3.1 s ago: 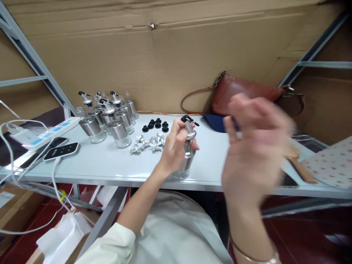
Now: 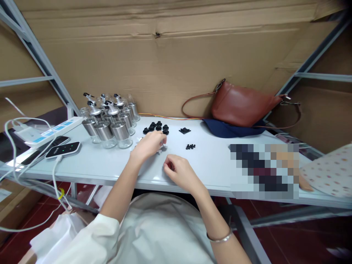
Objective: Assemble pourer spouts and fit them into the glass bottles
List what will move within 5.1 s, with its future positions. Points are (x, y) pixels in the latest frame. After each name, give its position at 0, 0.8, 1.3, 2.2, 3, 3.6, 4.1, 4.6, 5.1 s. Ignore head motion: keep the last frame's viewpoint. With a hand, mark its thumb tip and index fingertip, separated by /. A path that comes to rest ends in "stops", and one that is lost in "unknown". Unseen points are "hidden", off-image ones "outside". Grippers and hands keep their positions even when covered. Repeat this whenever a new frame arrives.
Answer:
right hand: (167, 165)/(167, 170) (175, 152)/(177, 155) (178, 151)/(180, 153) (178, 152)/(178, 156) (183, 148)/(182, 153) (182, 148)/(182, 154) (180, 150)/(179, 153) (186, 126)/(182, 125) (185, 131)/(183, 132)

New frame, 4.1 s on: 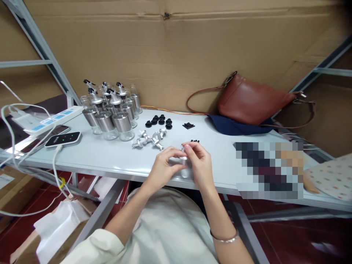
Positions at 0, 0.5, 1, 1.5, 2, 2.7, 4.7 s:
silver pourer spout: (184, 154) (183, 154) (184, 154) (185, 155) (185, 156) (179, 150) hidden
left hand: (186, 165)/(189, 157) (185, 166)/(188, 158) (187, 167)/(190, 159) (187, 168)/(190, 160) (187, 168)/(191, 160) (181, 156)/(183, 151) unknown
right hand: (185, 145)/(183, 148) (191, 120)/(187, 120) (189, 126)/(186, 127) (190, 126)/(187, 127) (192, 129)/(191, 130) (189, 129)/(186, 129) (140, 84)/(139, 86)

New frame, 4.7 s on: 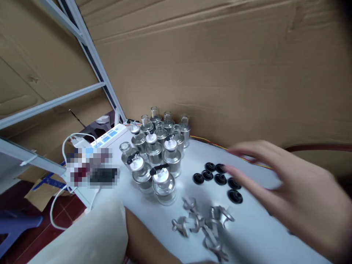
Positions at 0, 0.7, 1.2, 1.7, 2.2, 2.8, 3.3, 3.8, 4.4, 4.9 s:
thin black lever piece: hidden hidden hidden hidden (304, 234) (304, 234) (304, 234) (302, 237) outside outside
right hand: (212, 162)/(205, 152) (150, 145)/(146, 139) (131, 151)/(118, 150) (132, 140)/(122, 143) outside outside/(285, 258) (322, 237)/(299, 219) (306, 233)/(299, 227) outside outside

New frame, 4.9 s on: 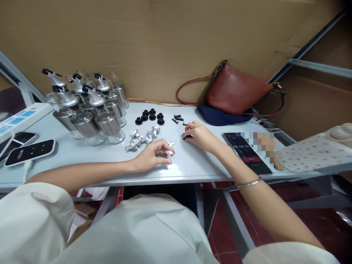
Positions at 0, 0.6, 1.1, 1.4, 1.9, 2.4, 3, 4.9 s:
silver pourer spout: (171, 150) (173, 151) (174, 151) (174, 151) (173, 149) (172, 152) (173, 148) (167, 119)
tiny black plug: (184, 137) (179, 147) (179, 146) (179, 146) (178, 144) (175, 147) hidden hidden
left hand: (173, 163)/(171, 154) (172, 165)/(174, 155) (172, 165)/(176, 156) (172, 164)/(177, 156) (173, 163)/(175, 152) (173, 166)/(167, 156) (202, 254)/(202, 259) unknown
right hand: (186, 138)/(182, 139) (178, 148)/(177, 145) (179, 149)/(176, 145) (180, 149)/(177, 146) (178, 151)/(182, 141) (168, 159)/(181, 151) (170, 153)/(177, 143) (166, 121)/(161, 117)

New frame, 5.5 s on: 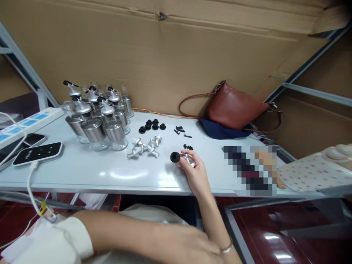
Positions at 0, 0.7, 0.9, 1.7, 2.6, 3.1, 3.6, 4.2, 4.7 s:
silver pourer spout: (188, 160) (185, 162) (187, 162) (186, 162) (183, 161) (179, 161) (179, 156) (176, 154) (176, 155)
silver pourer spout: (134, 153) (129, 153) (124, 156) stops
left hand: outside (173, 165)/(177, 160) (174, 165)/(176, 161) (172, 166)/(171, 163) (173, 160)/(174, 160) (172, 163)/(172, 162) (171, 157)/(173, 153) (171, 160)/(174, 158) (172, 161)/(176, 159)
right hand: (179, 157)/(180, 153) (177, 161)/(178, 157) (176, 162)/(178, 156) (184, 156)/(187, 159) (181, 157)/(180, 157) (178, 158)/(177, 161) (177, 158)/(175, 152) (172, 163)/(171, 151) (174, 162)/(174, 152)

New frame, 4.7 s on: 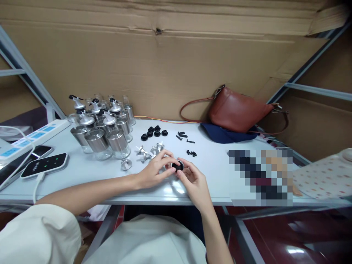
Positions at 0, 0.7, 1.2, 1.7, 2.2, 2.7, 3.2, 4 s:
silver pourer spout: (179, 163) (176, 165) (175, 168) (175, 170) (174, 173) (175, 167) (179, 163) (175, 163)
black round stopper: (177, 166) (177, 169) (177, 171) (175, 173) (175, 174) (176, 170) (179, 169) (174, 169)
left hand: (175, 169)/(179, 166) (177, 173)/(178, 164) (178, 175)/(177, 168) (176, 177)/(174, 170) (175, 181)/(173, 172) (174, 175)/(174, 166) (178, 173)/(180, 165) (179, 176)/(181, 165)
right hand: (178, 170)/(176, 160) (177, 173)/(173, 162) (176, 174)/(172, 165) (174, 177)/(173, 168) (175, 180)/(173, 172) (176, 176)/(173, 166) (178, 171)/(183, 168) (183, 167)/(181, 167)

